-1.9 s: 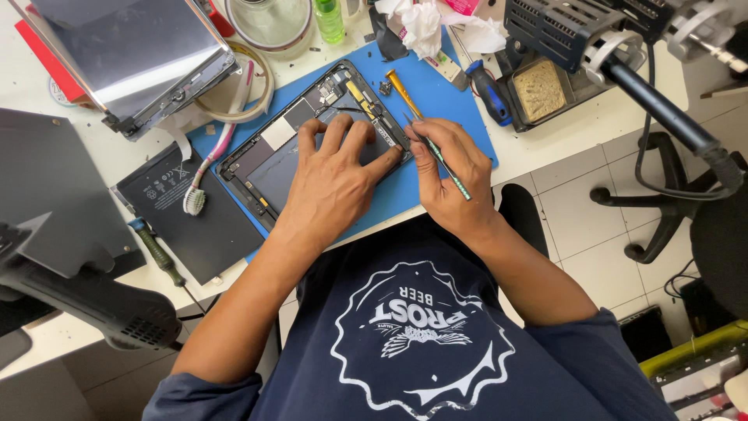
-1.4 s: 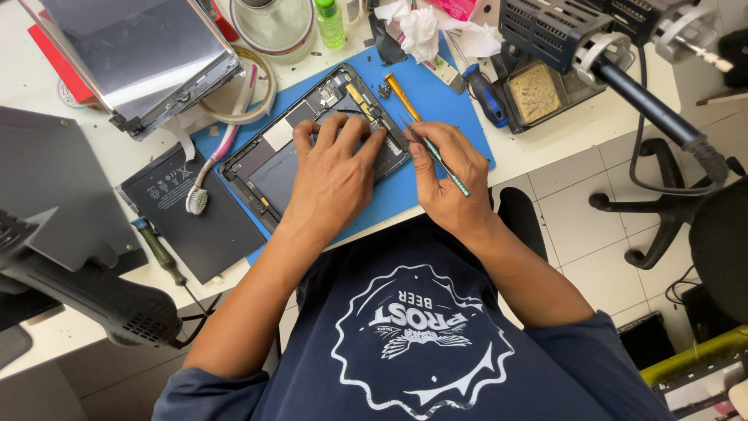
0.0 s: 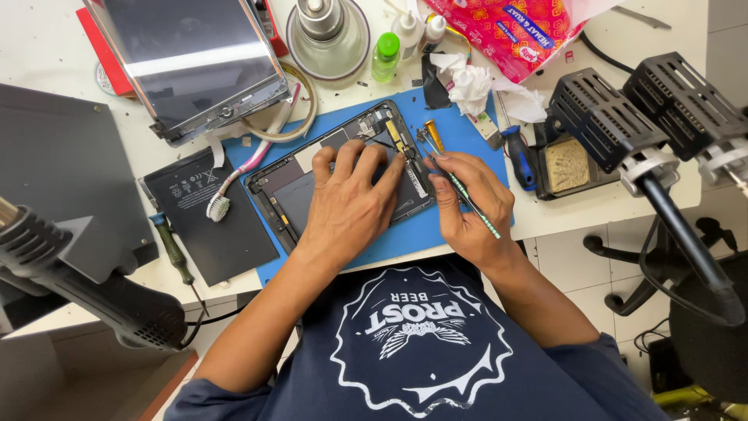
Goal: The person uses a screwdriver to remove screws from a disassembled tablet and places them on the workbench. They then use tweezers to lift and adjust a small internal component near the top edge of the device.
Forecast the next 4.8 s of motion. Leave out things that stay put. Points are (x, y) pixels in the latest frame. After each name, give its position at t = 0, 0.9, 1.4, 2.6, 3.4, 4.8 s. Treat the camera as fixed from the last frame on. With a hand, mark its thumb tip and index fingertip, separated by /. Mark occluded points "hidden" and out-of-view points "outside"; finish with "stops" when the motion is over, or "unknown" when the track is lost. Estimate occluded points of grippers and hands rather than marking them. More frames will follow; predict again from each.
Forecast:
green and black tweezers: (465, 196) (456, 193) (455, 192) (435, 189) (401, 151) (392, 118)
left hand: (390, 179)/(402, 158) (378, 139)/(379, 126) (377, 121)/(374, 129) (356, 133)/(353, 108) (334, 137)/(338, 125) (349, 142)/(356, 129)
right hand: (439, 173)/(437, 160) (432, 169)/(430, 155) (429, 169)/(429, 155) (410, 168)/(411, 154) (397, 118)/(381, 111) (389, 112)/(387, 108)

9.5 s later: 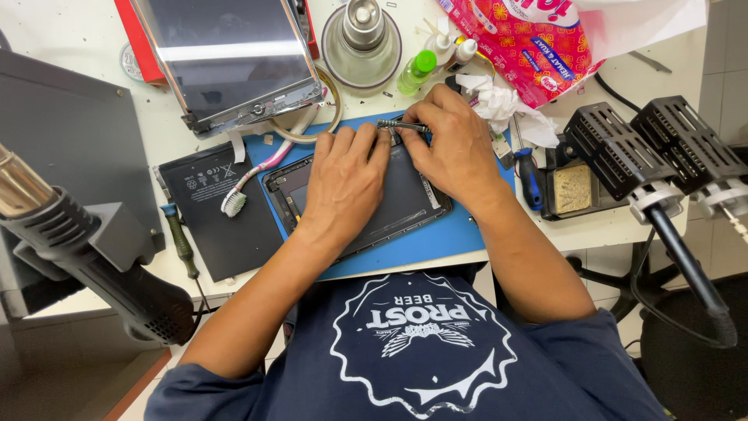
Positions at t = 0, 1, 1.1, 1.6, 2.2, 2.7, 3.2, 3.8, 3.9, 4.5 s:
green and black tweezers: (406, 125) (403, 131) (405, 132) (422, 127) (421, 128) (422, 126) (429, 122) (428, 117) (428, 115) (423, 103)
left hand: (376, 148)/(385, 131) (380, 152)/(387, 138) (382, 151)/(388, 139) (382, 150)/(388, 131) (384, 156)/(391, 135) (382, 174)/(408, 151) (387, 173)/(410, 153) (386, 175)/(409, 154) (386, 177)/(407, 155) (391, 179)/(406, 162)
right hand: (406, 127)/(412, 128) (404, 124)/(410, 124) (403, 126)/(410, 124) (421, 130)/(414, 119) (417, 129)/(406, 121) (419, 129)/(405, 105) (422, 125)/(415, 102) (418, 121)/(411, 111) (418, 120)/(410, 109) (423, 118)/(409, 117)

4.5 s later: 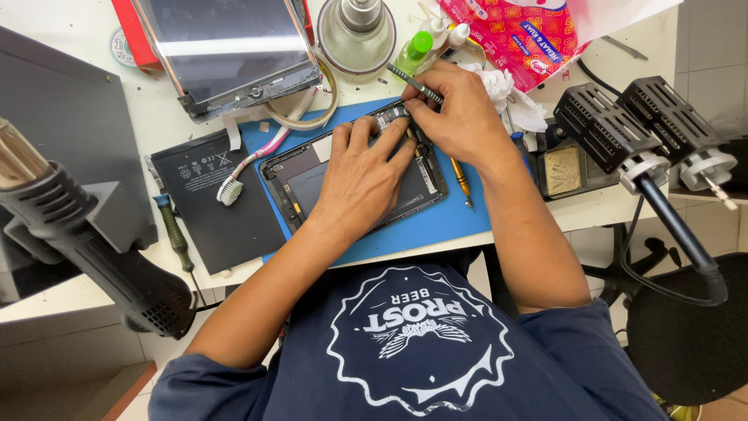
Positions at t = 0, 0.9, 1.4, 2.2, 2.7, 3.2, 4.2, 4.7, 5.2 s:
green and black tweezers: (418, 87) (413, 87) (417, 88) (440, 115) (432, 119) (426, 115) stops
left hand: (389, 163)/(403, 145) (387, 162)/(406, 140) (379, 116)/(391, 103) (396, 105)/(393, 110) (396, 142)/(401, 142) (393, 147)/(401, 144) (393, 147)/(405, 141) (393, 137)/(402, 135) (389, 134)/(402, 125)
right hand: (418, 102)/(405, 101) (414, 105)/(406, 106) (416, 101)/(403, 95) (435, 121)/(429, 116) (432, 122)/(419, 118) (429, 122)/(418, 119) (428, 127)/(417, 121) (421, 127)/(417, 120) (420, 127)/(420, 122)

